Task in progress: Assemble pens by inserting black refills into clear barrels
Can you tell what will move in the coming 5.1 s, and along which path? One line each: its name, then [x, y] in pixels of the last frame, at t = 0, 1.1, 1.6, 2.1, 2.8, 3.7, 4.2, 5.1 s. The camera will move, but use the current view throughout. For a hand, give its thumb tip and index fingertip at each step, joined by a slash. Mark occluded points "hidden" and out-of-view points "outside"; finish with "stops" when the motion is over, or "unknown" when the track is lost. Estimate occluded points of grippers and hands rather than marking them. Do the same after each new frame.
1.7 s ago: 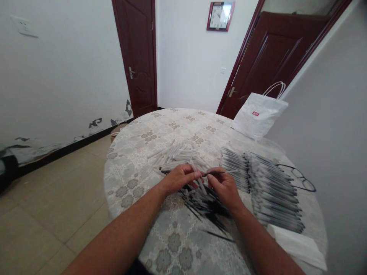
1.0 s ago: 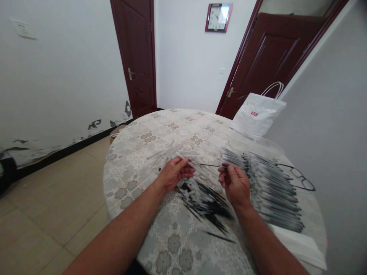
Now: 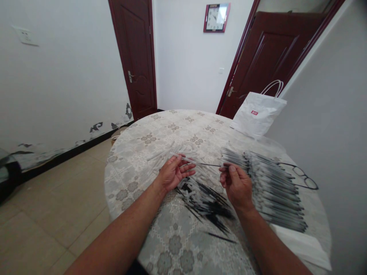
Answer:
clear pen barrel: [187, 159] [185, 159] [192, 168] [180, 156] [174, 155] [173, 155] [173, 155] [187, 161]
black pen refill: [214, 165] [202, 165] [196, 171] hidden hidden hidden hidden hidden
left hand: [182, 157]/[183, 157] [183, 158]/[184, 157] [194, 171]/[196, 170] [177, 155]/[180, 156] [173, 152]/[175, 154] [173, 152]/[175, 154] [174, 153]/[176, 155] [190, 164]/[190, 162]
right hand: [231, 168]/[225, 165] [218, 176]/[213, 170] [208, 182]/[206, 180] [214, 174]/[212, 172] [198, 181]/[194, 180] [192, 175]/[193, 174] [194, 168]/[195, 166] [202, 173]/[203, 170]

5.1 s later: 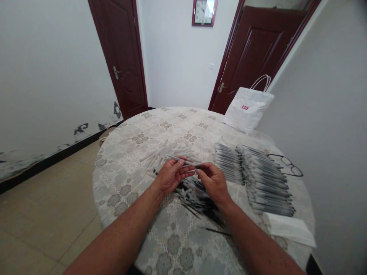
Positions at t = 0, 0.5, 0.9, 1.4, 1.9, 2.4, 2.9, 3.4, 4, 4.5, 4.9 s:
clear pen barrel: [181, 160] [183, 161] [183, 162] [183, 161] [184, 163] [185, 163] [185, 164] [184, 165] [187, 167] [192, 161] [203, 159]
left hand: [184, 162]/[185, 160] [186, 162]/[186, 161] [187, 164]/[187, 161] [187, 163]/[187, 162] [187, 164]/[188, 162] [187, 164]/[189, 163] [188, 165]/[189, 164] [188, 166]/[189, 165] [187, 165]/[190, 165] [183, 160]/[184, 162] [178, 172]/[179, 170]
right hand: [197, 171]/[198, 168] [198, 170]/[199, 167] [200, 169]/[198, 171] [199, 172]/[200, 169] [200, 173]/[201, 169] [200, 173]/[201, 170] [200, 173]/[200, 172] [200, 174]/[200, 173] [203, 171]/[202, 181] [206, 169]/[202, 168] [217, 164]/[213, 161]

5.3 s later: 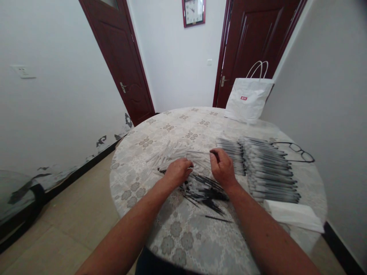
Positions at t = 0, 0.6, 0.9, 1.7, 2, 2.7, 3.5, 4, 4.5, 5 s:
clear pen barrel: [201, 151] [203, 150] [204, 149] [194, 154] [191, 155] [183, 160] [184, 161] [185, 161] [193, 163] [224, 145]
translucent pen cap: hidden hidden [196, 161] [176, 153] [177, 153] [173, 152] [176, 155] [176, 154] [183, 159] hidden
left hand: [191, 170]/[193, 169] [201, 171]/[201, 170] [197, 165]/[198, 164] [175, 153]/[178, 153] [175, 154]/[179, 153] [170, 150]/[173, 151] [172, 150]/[176, 152] [173, 150]/[176, 151] [183, 156]/[185, 155] [177, 154]/[179, 155]
right hand: [213, 155]/[210, 153] [216, 153]/[213, 151] [217, 153]/[215, 150] [208, 158]/[207, 155] [206, 159]/[204, 157] [193, 170]/[189, 164] [191, 167]/[191, 168] [192, 166]/[194, 169] [201, 166]/[200, 166] [231, 149]/[230, 150]

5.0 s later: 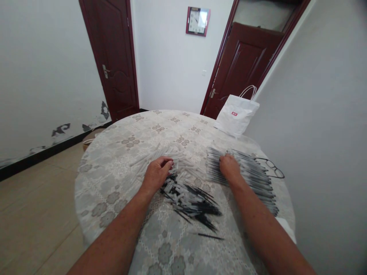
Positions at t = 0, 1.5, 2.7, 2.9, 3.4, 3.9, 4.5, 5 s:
clear pen barrel: hidden [174, 166] [174, 162] [172, 162] [177, 162] [180, 165] [175, 161] [186, 173]
black pen refill: hidden hidden hidden [205, 191] [201, 182] [197, 179] [190, 168] [190, 176]
left hand: [173, 162]/[174, 163] [176, 167]/[178, 165] [179, 166]/[178, 164] [177, 164]/[177, 163] [180, 164]/[178, 164] [184, 166]/[182, 166] [178, 163]/[176, 163] [183, 170]/[184, 171]
right hand: [223, 161]/[222, 162] [211, 174]/[209, 176] [209, 191]/[208, 191] [209, 193]/[208, 193] [203, 185]/[202, 184] [200, 183]/[200, 183] [205, 178]/[201, 174] [195, 183]/[199, 184]

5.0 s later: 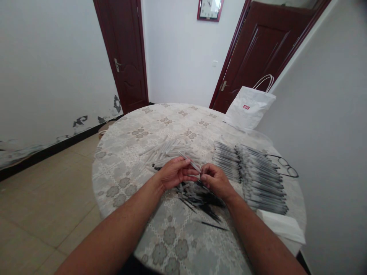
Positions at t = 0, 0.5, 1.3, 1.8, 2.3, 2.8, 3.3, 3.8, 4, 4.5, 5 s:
clear pen barrel: [192, 163] [173, 149] [165, 146] [166, 146] [175, 150] [178, 151] [180, 154] [182, 154] [182, 153] [184, 154] [185, 156]
left hand: [189, 161]/[190, 162] [172, 146]/[174, 148] [167, 144]/[168, 146] [167, 145]/[168, 147] [177, 149]/[177, 150] [182, 152]/[181, 151] [183, 152]/[182, 153] [186, 154]/[184, 154] stops
right hand: [200, 174]/[204, 175] [199, 174]/[195, 173] [183, 168]/[183, 168] [184, 167]/[184, 167] [196, 160]/[195, 158] [195, 160]/[195, 158] [195, 162]/[195, 158] [198, 160]/[196, 167] [200, 161]/[197, 162] [200, 161]/[197, 168] [199, 162]/[197, 168]

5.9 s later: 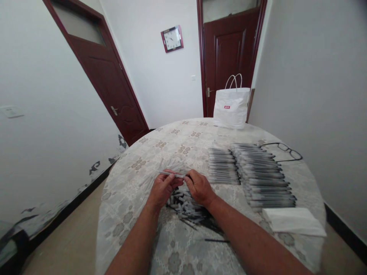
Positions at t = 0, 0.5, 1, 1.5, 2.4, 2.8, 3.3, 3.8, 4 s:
clear pen barrel: [173, 174] [171, 178] [169, 180] [167, 180] [168, 178] [159, 173] stops
left hand: [174, 175]/[174, 174] [171, 179]/[172, 178] [170, 181]/[171, 180] [170, 182]/[170, 180] [172, 180]/[173, 178] [164, 173]/[165, 173] [163, 171]/[165, 173] [166, 176]/[169, 175] [162, 174]/[167, 175]
right hand: [186, 178]/[185, 180] [183, 181]/[185, 187] [181, 184]/[183, 187] [180, 182]/[184, 186] [183, 178]/[186, 187] [188, 174]/[190, 178] [200, 190]/[197, 191] [199, 191]/[199, 192] [192, 185]/[190, 185]

